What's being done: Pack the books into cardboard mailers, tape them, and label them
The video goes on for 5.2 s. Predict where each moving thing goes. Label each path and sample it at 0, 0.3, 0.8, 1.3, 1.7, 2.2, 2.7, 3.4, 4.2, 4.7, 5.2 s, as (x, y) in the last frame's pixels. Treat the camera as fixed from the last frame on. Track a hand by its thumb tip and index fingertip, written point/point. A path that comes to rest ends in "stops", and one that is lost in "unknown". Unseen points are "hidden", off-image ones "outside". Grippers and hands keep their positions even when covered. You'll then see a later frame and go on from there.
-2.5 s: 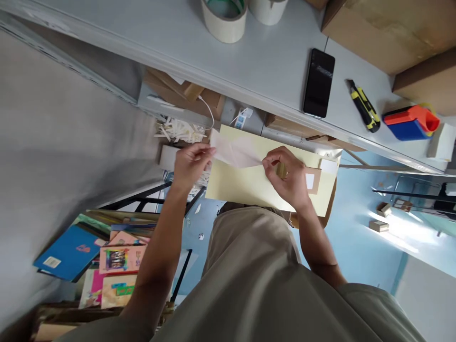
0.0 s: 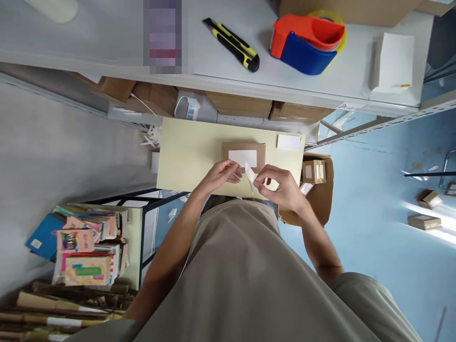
white adhesive label: (251, 176) (244, 182) (240, 178) (228, 172) (223, 173) (223, 175) (231, 166) (239, 163) (242, 159) stops
left hand: (241, 164)/(241, 169) (239, 162)/(243, 172) (237, 167)/(234, 168) (226, 163)/(224, 163) (220, 166)/(222, 163) (220, 170)/(224, 163) (223, 169)/(222, 163) (225, 158)/(224, 163) (229, 156)/(230, 159) stops
right hand: (257, 183)/(257, 188) (252, 195)/(248, 200) (238, 196)/(239, 189) (246, 161)/(245, 164) (243, 166)/(241, 168) (242, 169)/(242, 170) (249, 170)/(251, 173) (254, 162)/(254, 166) (258, 160)/(256, 162) (251, 156)/(250, 157) unknown

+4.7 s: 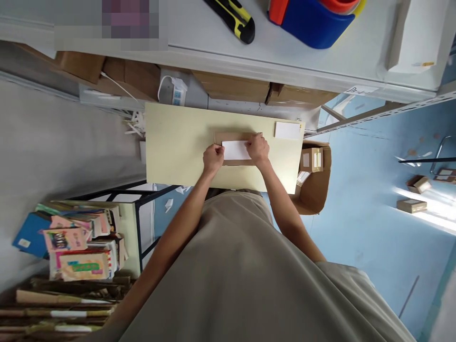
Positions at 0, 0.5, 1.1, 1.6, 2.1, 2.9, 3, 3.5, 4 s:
white adhesive label: (237, 150) (236, 148) (239, 148) (240, 149) (244, 167) (333, 186) (337, 183) hidden hidden
small taped cardboard mailer: (237, 149) (237, 149) (238, 149) (239, 150) (241, 179) (334, 195) (336, 191) (337, 164) hidden
left hand: (223, 147)/(224, 150) (221, 148)/(224, 150) (224, 154)/(223, 155) (224, 158)/(219, 153) (234, 185)/(223, 176) (318, 186)/(318, 175) (325, 181)/(328, 169) (302, 185)/(304, 174) (242, 203)/(243, 193)

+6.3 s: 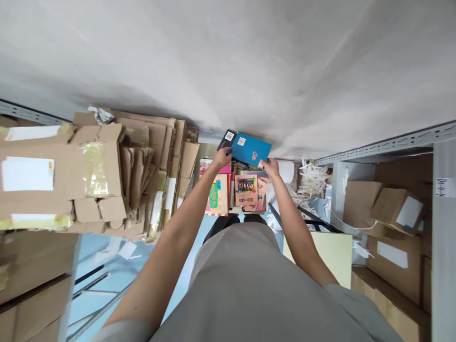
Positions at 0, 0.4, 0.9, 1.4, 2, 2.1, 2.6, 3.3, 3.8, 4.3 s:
blue book: (251, 150) (279, 151) (257, 152) (253, 153) stops
black crossword book: (227, 143) (239, 147) (229, 150) (209, 154) (288, 247) (290, 274) outside outside outside outside
right hand: (259, 157)/(261, 161) (294, 162)/(294, 164) (271, 159)/(270, 161) (259, 158)/(259, 158) (306, 264)/(305, 245) (309, 290)/(309, 271) outside outside outside outside

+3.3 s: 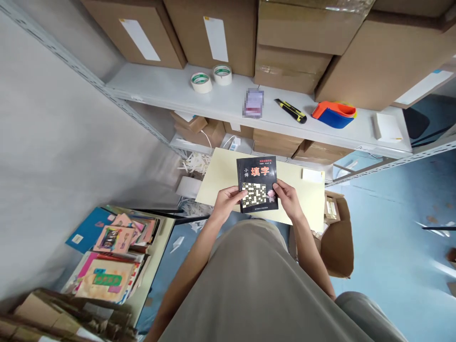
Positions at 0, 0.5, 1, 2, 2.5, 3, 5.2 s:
black crossword book: (257, 183) (263, 171) (260, 173) (261, 177) (256, 180) (254, 182) (225, 179)
left hand: (250, 190)/(249, 190) (265, 184)/(261, 176) (251, 175)/(251, 177) (249, 178)/(246, 174) (240, 179)/(236, 179) (243, 183)/(239, 181) unknown
right hand: (273, 183)/(266, 180) (270, 173)/(266, 178) (272, 170)/(268, 175) (273, 181)/(269, 180) (271, 178)/(265, 174) (270, 182)/(267, 179) (235, 177)/(235, 179)

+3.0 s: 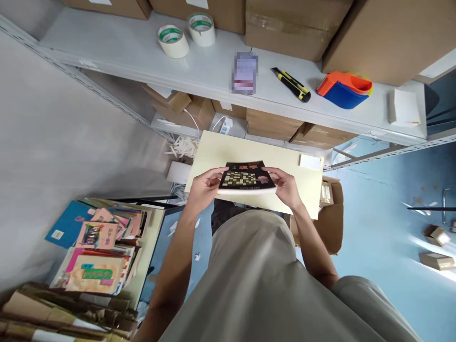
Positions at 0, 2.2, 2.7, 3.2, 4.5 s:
black crossword book: (246, 177) (216, 168) (214, 152) stops
right hand: (263, 178)/(261, 174) (225, 166)/(226, 169) (205, 153)/(207, 156) (198, 169)/(200, 168) (193, 169)/(198, 171)

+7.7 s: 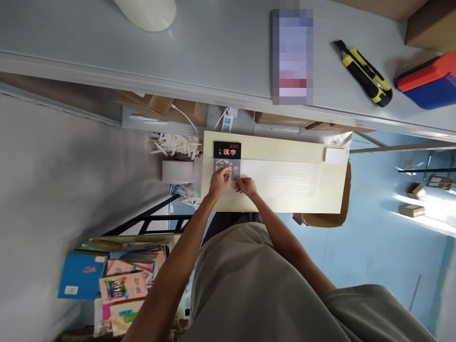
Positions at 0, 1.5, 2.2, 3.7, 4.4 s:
black crossword book: (227, 161) (306, 187) (285, 176) stops
white foam wrap sheet: (274, 185) (279, 181) (279, 181) (261, 182) (257, 187)
left hand: (229, 175)/(233, 168) (306, 177)/(293, 177) (280, 169)/(274, 170) (282, 178)/(280, 175) (292, 188)/(291, 177)
right hand: (235, 177)/(236, 186) (321, 190)/(312, 186) (307, 180)/(304, 179) (292, 167)/(294, 170) (296, 173)/(285, 169)

